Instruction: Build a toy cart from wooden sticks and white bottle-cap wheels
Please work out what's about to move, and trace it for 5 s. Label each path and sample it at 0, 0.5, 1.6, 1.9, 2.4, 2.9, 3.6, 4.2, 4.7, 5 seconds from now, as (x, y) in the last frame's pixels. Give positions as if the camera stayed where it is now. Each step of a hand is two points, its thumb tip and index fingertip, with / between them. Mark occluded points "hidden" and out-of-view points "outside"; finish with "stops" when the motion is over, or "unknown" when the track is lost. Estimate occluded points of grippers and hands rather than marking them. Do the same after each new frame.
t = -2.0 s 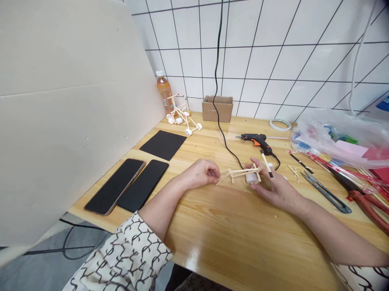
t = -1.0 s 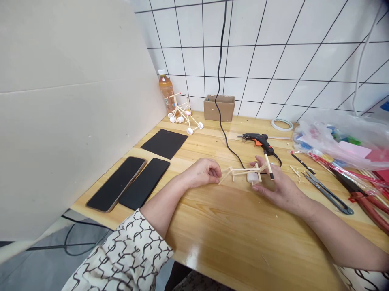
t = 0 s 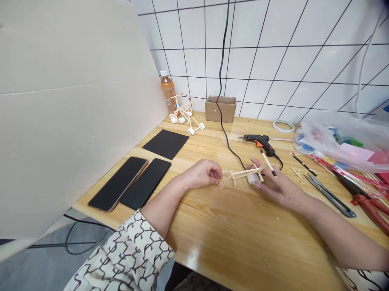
left hand: (219, 184)/(221, 181) (219, 186)/(221, 182) (223, 191)/(221, 186) (223, 190)/(222, 187) (223, 190)/(221, 187) (218, 180)/(219, 178) (223, 182)/(221, 180) (223, 190)/(222, 184) stops

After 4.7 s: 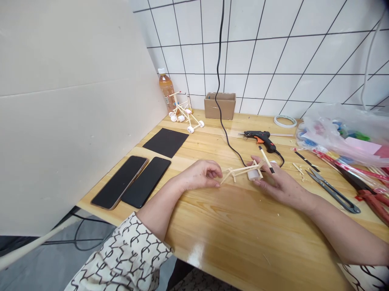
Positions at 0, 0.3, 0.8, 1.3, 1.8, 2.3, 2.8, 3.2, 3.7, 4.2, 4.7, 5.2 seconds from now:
left hand: (221, 188)/(222, 181) (222, 185)/(217, 178) (230, 177)/(231, 167) (233, 175)/(233, 170) (232, 174)/(232, 171) (233, 176)/(232, 171) (232, 180)/(232, 167) (220, 170)/(220, 168) (215, 170)/(214, 174) (214, 167)/(212, 172) (217, 159)/(202, 169) (217, 163)/(204, 169)

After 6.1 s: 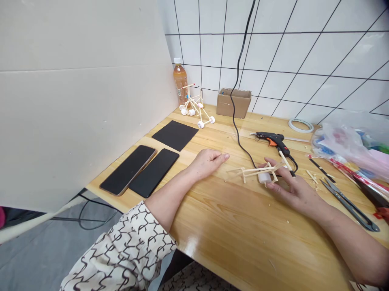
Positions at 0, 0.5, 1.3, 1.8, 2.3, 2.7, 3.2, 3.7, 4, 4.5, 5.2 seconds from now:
left hand: (230, 156)/(214, 166) (226, 157)/(213, 164) (228, 158)/(215, 165) (226, 160)/(221, 164) (227, 154)/(215, 163) (227, 158)/(219, 163) (228, 156)/(217, 164) (230, 157)/(213, 164) (229, 155)/(215, 164) (225, 159)/(226, 162) (229, 160)/(231, 161)

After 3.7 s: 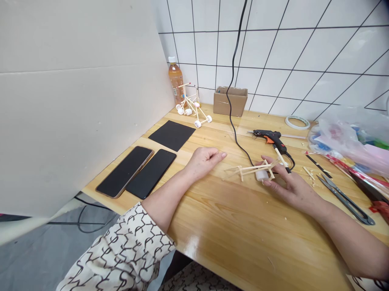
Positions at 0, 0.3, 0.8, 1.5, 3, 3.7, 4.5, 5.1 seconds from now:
left hand: (227, 156)/(210, 163) (225, 154)/(212, 163) (222, 158)/(223, 160) (226, 159)/(228, 160) (241, 173)/(243, 165) (240, 172)/(242, 168) stops

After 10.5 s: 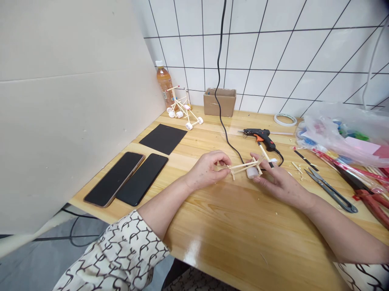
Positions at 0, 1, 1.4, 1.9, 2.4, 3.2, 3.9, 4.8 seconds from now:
wooden stick cart frame with one white cap wheel: (249, 165) (249, 165) (249, 165) (250, 164) (250, 165) (246, 162) (255, 170) (249, 169)
left hand: (228, 170)/(231, 168) (229, 170)/(231, 169) (229, 170)/(231, 168) (229, 161)/(230, 159) (222, 160)/(225, 162) (221, 162)/(226, 163) (227, 168)/(231, 168) (237, 166)/(238, 159)
right hand: (255, 177)/(249, 154) (254, 177)/(250, 154) (254, 178)/(250, 153) (254, 178)/(249, 155) (255, 176)/(249, 158) (254, 168)/(246, 156) (259, 164)/(255, 168) (252, 162)/(249, 159)

